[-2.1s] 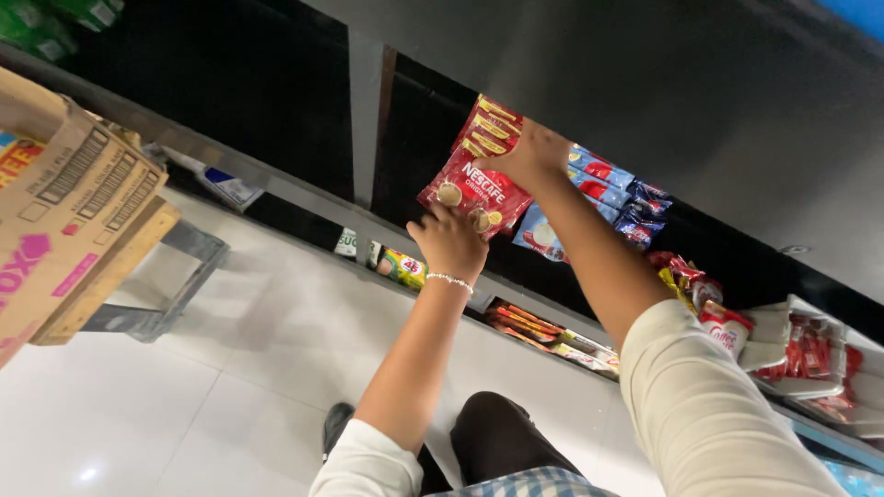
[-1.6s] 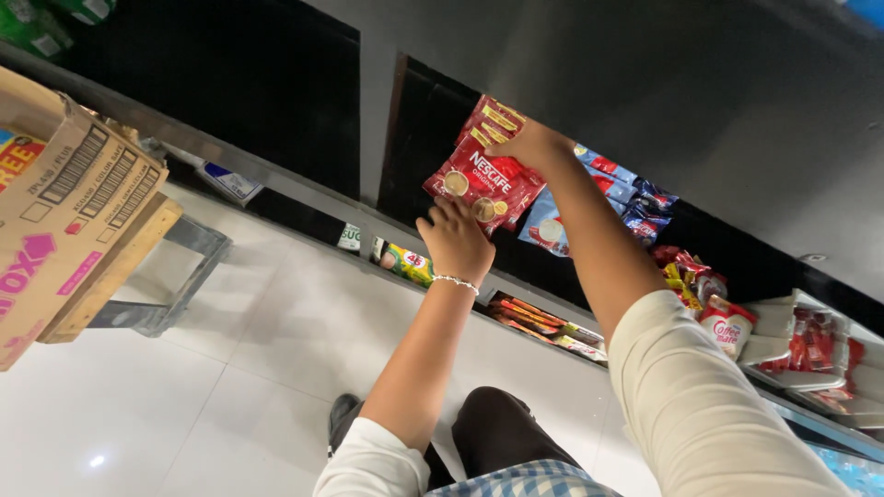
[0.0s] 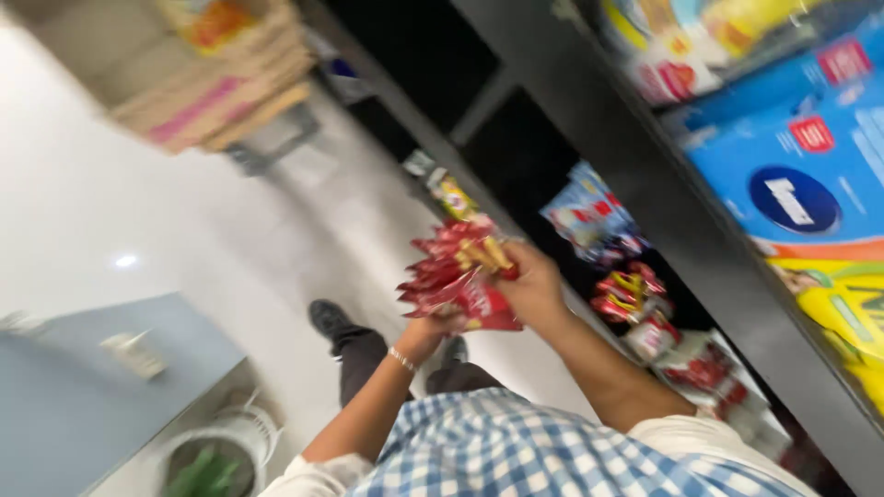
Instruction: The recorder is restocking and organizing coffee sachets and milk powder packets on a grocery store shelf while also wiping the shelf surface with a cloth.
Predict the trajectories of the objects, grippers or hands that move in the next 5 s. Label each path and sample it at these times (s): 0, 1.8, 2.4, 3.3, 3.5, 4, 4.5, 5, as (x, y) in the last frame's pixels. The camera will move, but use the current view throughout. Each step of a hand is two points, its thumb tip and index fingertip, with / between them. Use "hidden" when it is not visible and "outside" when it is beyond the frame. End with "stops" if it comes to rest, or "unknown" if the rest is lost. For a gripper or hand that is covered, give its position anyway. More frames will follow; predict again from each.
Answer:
bunch of red Nescafe sachets: (453, 283) (102, 224) (164, 244) (193, 209) (180, 199) (165, 117) (214, 129) (138, 184)
red Nescafe Original sachet: hidden hidden hidden (300, 171) (305, 163) (337, 146) (337, 197) (376, 240)
left hand: (460, 313)/(466, 300) (42, 209)/(86, 159) (157, 219)/(199, 172) (154, 212)/(198, 181) (150, 202)/(191, 176) (136, 131)/(160, 124) (193, 115)/(199, 106) (329, 239)/(329, 148)

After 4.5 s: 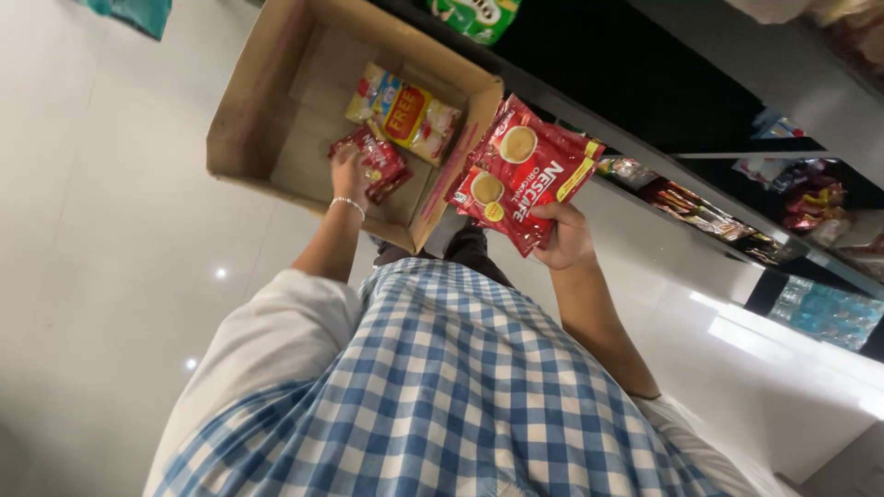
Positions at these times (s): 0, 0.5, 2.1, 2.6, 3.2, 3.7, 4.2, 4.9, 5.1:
bunch of red Nescafe sachets: (373, 162) (318, 227) stops
red Nescafe Original sachet: (525, 175) (574, 197) (409, 214) (436, 179) (503, 271) (488, 208) (458, 192) (502, 193) (515, 198)
grey and purple striped cloth: (767, 8) (767, 8) (487, 227) (535, 301) (591, 389) (624, 406) (541, 275) (580, 288) (593, 295)
left hand: (363, 153)/(361, 146) (549, 199)/(535, 132) unknown
right hand: (536, 210)/(524, 171) (563, 214)/(554, 185) (514, 184)/(484, 166) (535, 231)/(498, 188) (526, 248)/(512, 220) (578, 258)/(539, 211) (562, 244)/(522, 220) (600, 246)/(559, 222) (609, 259)/(574, 230)

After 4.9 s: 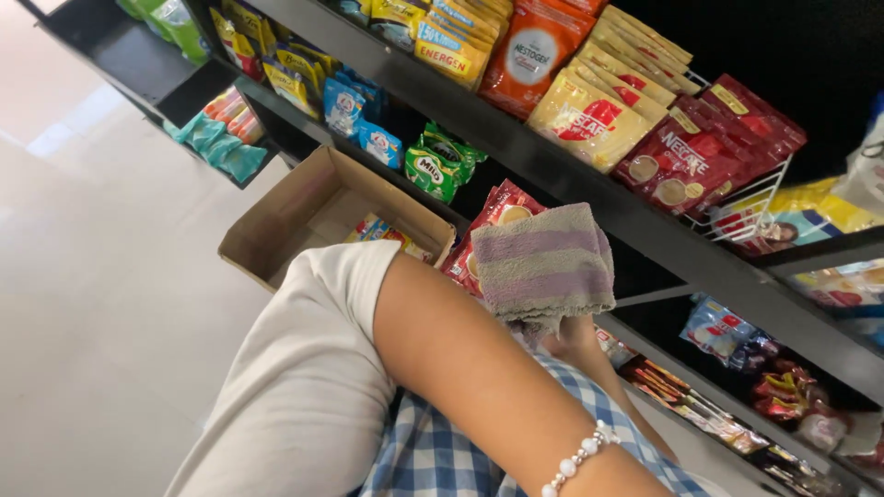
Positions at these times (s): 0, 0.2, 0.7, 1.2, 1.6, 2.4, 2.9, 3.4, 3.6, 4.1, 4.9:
red Nescafe Original sachet: (495, 228) (509, 231) (601, 251) (689, 235) (667, 260) (680, 238) (697, 262) (783, 205) (744, 314) (694, 336) (732, 317)
red Nescafe Original sachet: hidden hidden hidden hidden hidden (688, 254) (669, 305) (648, 301) (718, 303) (704, 306) (744, 299)
grey and purple striped cloth: (544, 265) (551, 270) (620, 303) (717, 296) (688, 252) (569, 200) (560, 223) (564, 162) (641, 281) (627, 288) (619, 165)
left hand: (499, 252)/(504, 256) (544, 290)/(553, 285) (779, 468)/(819, 431) (695, 345)/(748, 309) (644, 299)/(703, 264) (569, 229)/(579, 180) (586, 253)/(592, 206) (582, 193)/(578, 163) (614, 267)/(630, 252) (599, 298)/(634, 277) (621, 173)/(615, 138)
right hand: (575, 270)/(543, 259) (584, 281)/(556, 265) (630, 314)/(614, 288) (672, 298)/(672, 265) (656, 279)/(643, 254) (645, 262)/(636, 235) (636, 307)/(625, 269) (697, 314)/(669, 289) (725, 320)/(681, 288) (690, 344)/(669, 320) (713, 336)/(702, 306)

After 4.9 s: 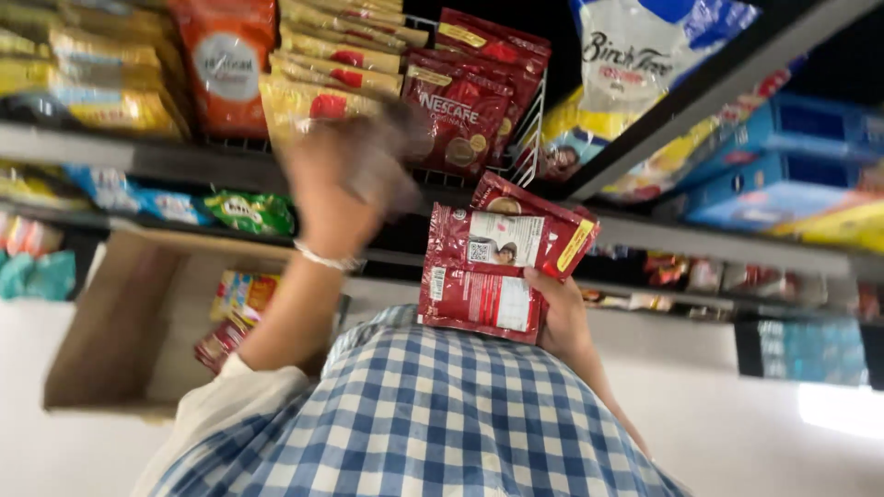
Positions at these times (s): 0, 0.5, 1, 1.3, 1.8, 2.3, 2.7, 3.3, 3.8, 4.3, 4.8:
red Nescafe Original sachet: (483, 272) (486, 241) (461, 128) (468, 115) (437, 107) stops
red Nescafe Original sachet: (546, 228) (541, 206) (536, 221) (527, 248) (494, 237) (446, 198) (467, 194) (498, 188) (452, 185) (472, 208) (495, 209)
red Nescafe Original sachet: hidden hidden hidden hidden hidden hidden hidden hidden (535, 168) (514, 161) (534, 167)
grey and purple striped cloth: (376, 159) (254, 108) (254, 108) (254, 108) (227, 94) (256, 124) (486, 170) (442, 147) (370, 168) (439, 190) (451, 189)
left hand: (386, 164)/(361, 135) (444, 250)/(451, 177) (425, 142)/(418, 138) (441, 115)/(439, 88) (304, 114)/(246, 56) (246, 173)/(214, 129) (466, 236)/(472, 190) (471, 231)/(477, 154) (397, 171)/(392, 127) (387, 216)/(409, 209) (457, 259)/(486, 186)
right hand: (532, 271)/(522, 246) (526, 238)/(512, 215) (551, 232)/(539, 206) (542, 259)/(535, 237) (525, 236)/(502, 227) (464, 202)/(447, 181) (476, 205)/(481, 147) (496, 200)/(474, 180) (500, 178)/(480, 155) (517, 180)/(474, 163) (504, 204)/(484, 182)

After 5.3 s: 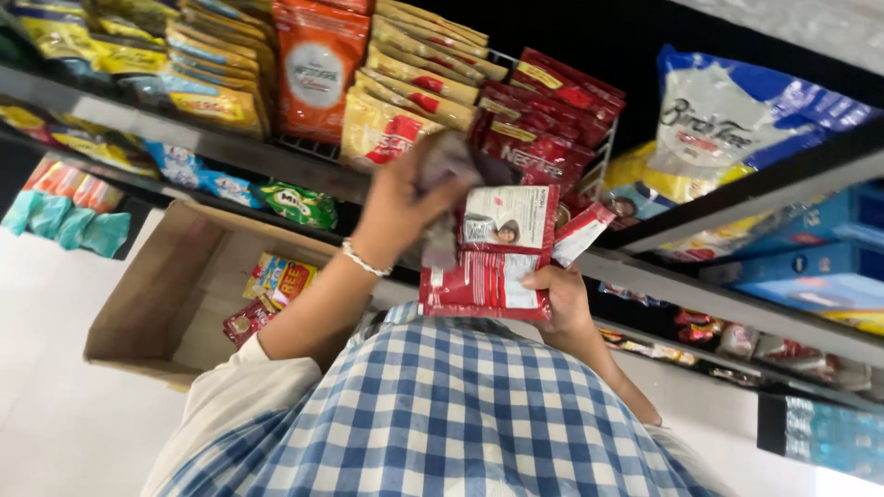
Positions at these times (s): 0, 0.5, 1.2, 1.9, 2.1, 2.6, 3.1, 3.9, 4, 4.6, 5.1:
red Nescafe Original sachet: (490, 253) (502, 232) (552, 171) (544, 173) stops
red Nescafe Original sachet: (580, 232) (586, 228) (610, 273) (608, 260) (548, 237) (444, 244) (445, 239) (467, 229) (467, 224) (518, 235) (502, 235)
grey and purple striped cloth: (453, 186) (318, 130) (356, 140) (356, 140) (356, 140) (340, 147) (259, 133) (454, 134) (423, 148) (489, 239) (491, 213)
left hand: (463, 191)/(450, 135) (381, 154)/(339, 87) (534, 181)/(535, 163) (576, 254)/(583, 178) (514, 235)/(508, 172) (372, 198)/(337, 148) (276, 176)/(235, 105) (453, 191)/(458, 113) (437, 191)/(450, 135) (430, 288)/(458, 276) (515, 288)/(533, 212)
right hand: (530, 281)/(526, 229) (535, 260)/(530, 222) (613, 276)/(625, 244) (628, 270)/(604, 229) (587, 252)/(556, 222) (493, 236)/(448, 224) (507, 235)/(470, 210) (520, 229)/(472, 209) (525, 220)/(482, 202) (560, 207)/(511, 187) (514, 246)/(498, 215)

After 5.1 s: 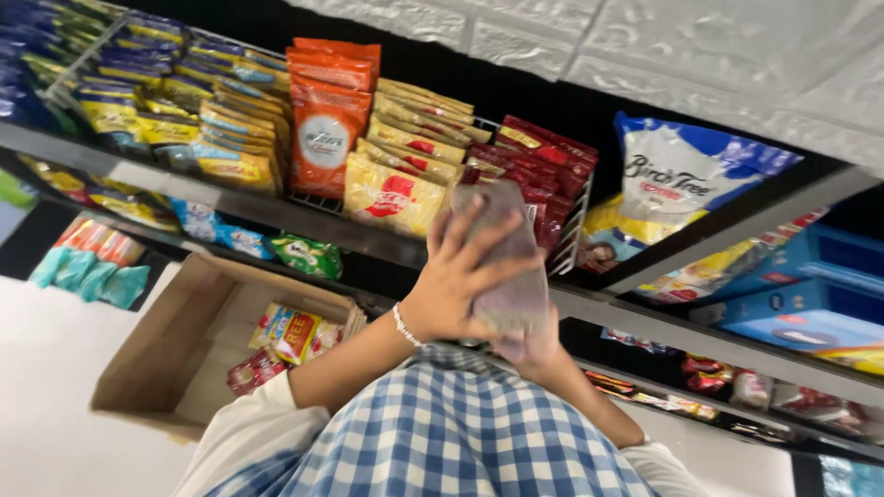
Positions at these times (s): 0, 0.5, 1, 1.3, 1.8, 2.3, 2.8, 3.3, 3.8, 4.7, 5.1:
red Nescafe Original sachet: (508, 283) (478, 291) (546, 270) (540, 221) (533, 219) (522, 216) (532, 205) (546, 216) (549, 208) (532, 215) (533, 212)
grey and purple striped cloth: (500, 262) (342, 176) stops
left hand: (524, 334)/(538, 262) (375, 199)/(352, 153) (500, 316)/(542, 268) (514, 218)/(510, 200) (524, 220)/(539, 157) (504, 230)/(523, 185) (509, 198)/(532, 153) (527, 190)/(552, 180) (538, 176)/(561, 172) (514, 242)/(522, 236) (521, 260)/(531, 239)
right hand: (520, 293)/(505, 263) (517, 282)/(496, 262) (582, 273)/(550, 253) (550, 288)/(536, 263) (509, 293)/(523, 256) (488, 286)/(511, 250) (492, 273)/(510, 253) (494, 271)/(511, 257) (493, 273)/(513, 263) (495, 279)/(527, 236) (504, 285)/(544, 232)

